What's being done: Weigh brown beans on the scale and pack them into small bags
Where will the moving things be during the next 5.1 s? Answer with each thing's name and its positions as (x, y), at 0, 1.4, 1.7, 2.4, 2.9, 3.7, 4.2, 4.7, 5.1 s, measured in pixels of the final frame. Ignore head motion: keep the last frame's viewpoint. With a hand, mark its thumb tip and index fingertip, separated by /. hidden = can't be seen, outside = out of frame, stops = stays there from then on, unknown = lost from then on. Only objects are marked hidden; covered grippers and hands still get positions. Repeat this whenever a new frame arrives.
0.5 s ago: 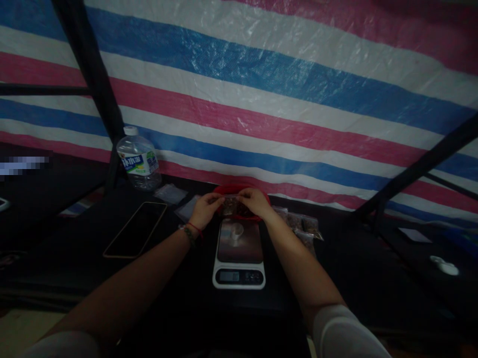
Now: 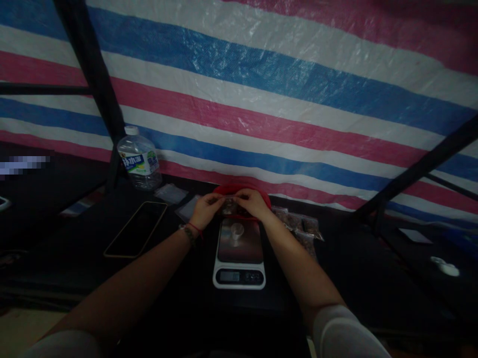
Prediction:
small clear bag of beans: (229, 206) (231, 203) (234, 199) (328, 238) (321, 247) (309, 223) (312, 222) (316, 220) (316, 220)
small clear zip bag: hidden hidden hidden hidden hidden hidden (200, 201) (210, 201) (221, 200)
left hand: (226, 199)/(225, 199) (224, 197)/(224, 198) (223, 197)/(222, 198) (215, 195)/(215, 196) (204, 190)/(203, 192) (203, 191)/(203, 194) (206, 199)/(199, 197) unknown
right hand: (234, 199)/(233, 200) (235, 195)/(234, 197) (242, 187)/(240, 189) (337, 226)/(335, 227) (324, 258)/(321, 244) (306, 222)/(308, 216) (299, 196)/(298, 188) (245, 175)/(238, 175) (231, 200)/(223, 202)

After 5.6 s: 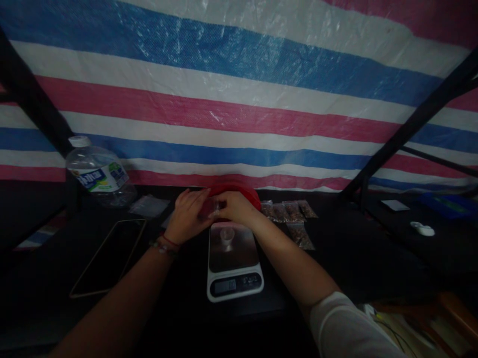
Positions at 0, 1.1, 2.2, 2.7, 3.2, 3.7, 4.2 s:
small clear plastic cup: (227, 237) (227, 237) (228, 236) (219, 211) (218, 208) (217, 205) (215, 204)
left hand: (213, 215)/(211, 191) (212, 218)/(213, 194) (228, 253)/(234, 227) (219, 214)/(221, 203) (222, 212)/(220, 206) (220, 209)/(218, 205) (219, 208)/(217, 199)
right hand: (210, 216)/(211, 211) (217, 204)/(211, 206) (230, 220)/(228, 207) (229, 212)/(225, 212) (224, 198)/(219, 196) (224, 203)/(214, 200) (232, 198)/(219, 199)

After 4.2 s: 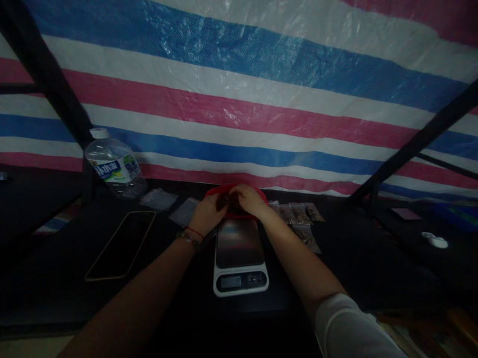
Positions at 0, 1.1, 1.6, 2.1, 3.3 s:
right hand: (239, 196)/(227, 196) (223, 213)/(216, 208) (234, 216)/(224, 207) (235, 207)/(228, 208) (237, 194)/(226, 192)

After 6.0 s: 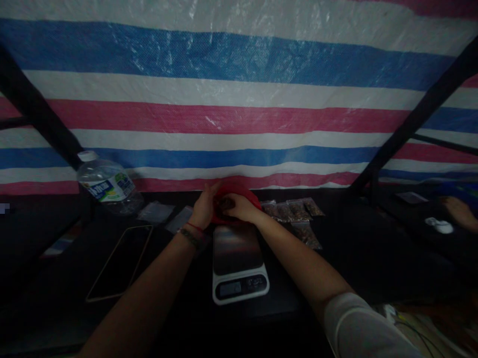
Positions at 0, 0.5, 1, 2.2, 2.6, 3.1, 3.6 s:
small clear plastic cup: hidden (214, 212) (216, 213) (218, 210) (217, 210) (215, 209) (232, 242)
left hand: (207, 183)/(224, 182) (221, 213)/(219, 205) (223, 215)/(222, 207) (223, 211)/(222, 200) (223, 211)/(222, 200) (222, 210)/(219, 197) (235, 253)/(241, 226)
right hand: (224, 214)/(219, 203) (229, 213)/(222, 212) (229, 208)/(223, 209) (225, 204)/(219, 204) (221, 207)/(222, 208) (230, 195)/(225, 197) (233, 195)/(228, 198)

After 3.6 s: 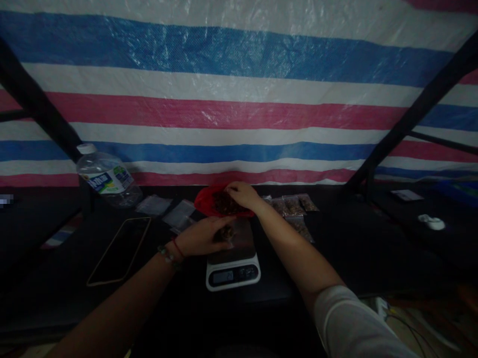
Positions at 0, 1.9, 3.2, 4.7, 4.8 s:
small clear zip bag: hidden (215, 192) (212, 212) (206, 203) (200, 202)
small clear plastic cup: (226, 234) (227, 236) (227, 236) (221, 194) (226, 198)
left hand: (228, 244)/(235, 219) (202, 197)/(195, 185) (221, 220)/(221, 201) (214, 205)/(208, 192) (209, 201)/(201, 189)
right hand: (229, 190)/(224, 192) (225, 196)/(218, 190) (237, 227)/(220, 218) (223, 200)/(213, 188) (227, 206)/(217, 197)

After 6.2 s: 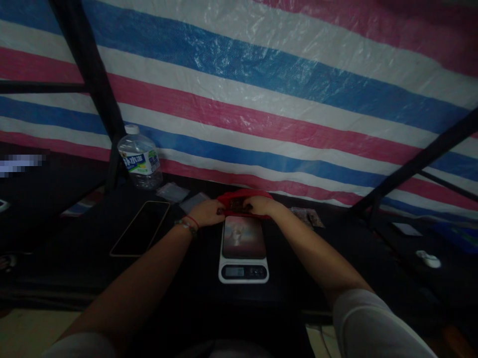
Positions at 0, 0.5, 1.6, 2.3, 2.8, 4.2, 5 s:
small clear plastic cup: (237, 233) (237, 233) (233, 201) (233, 202) (230, 202) stops
left hand: (224, 215)/(226, 216) (224, 215)/(231, 212) (241, 205)/(233, 202) (238, 203)/(233, 201) (233, 204)/(231, 197) (236, 203)/(231, 200) (233, 203)/(228, 197)

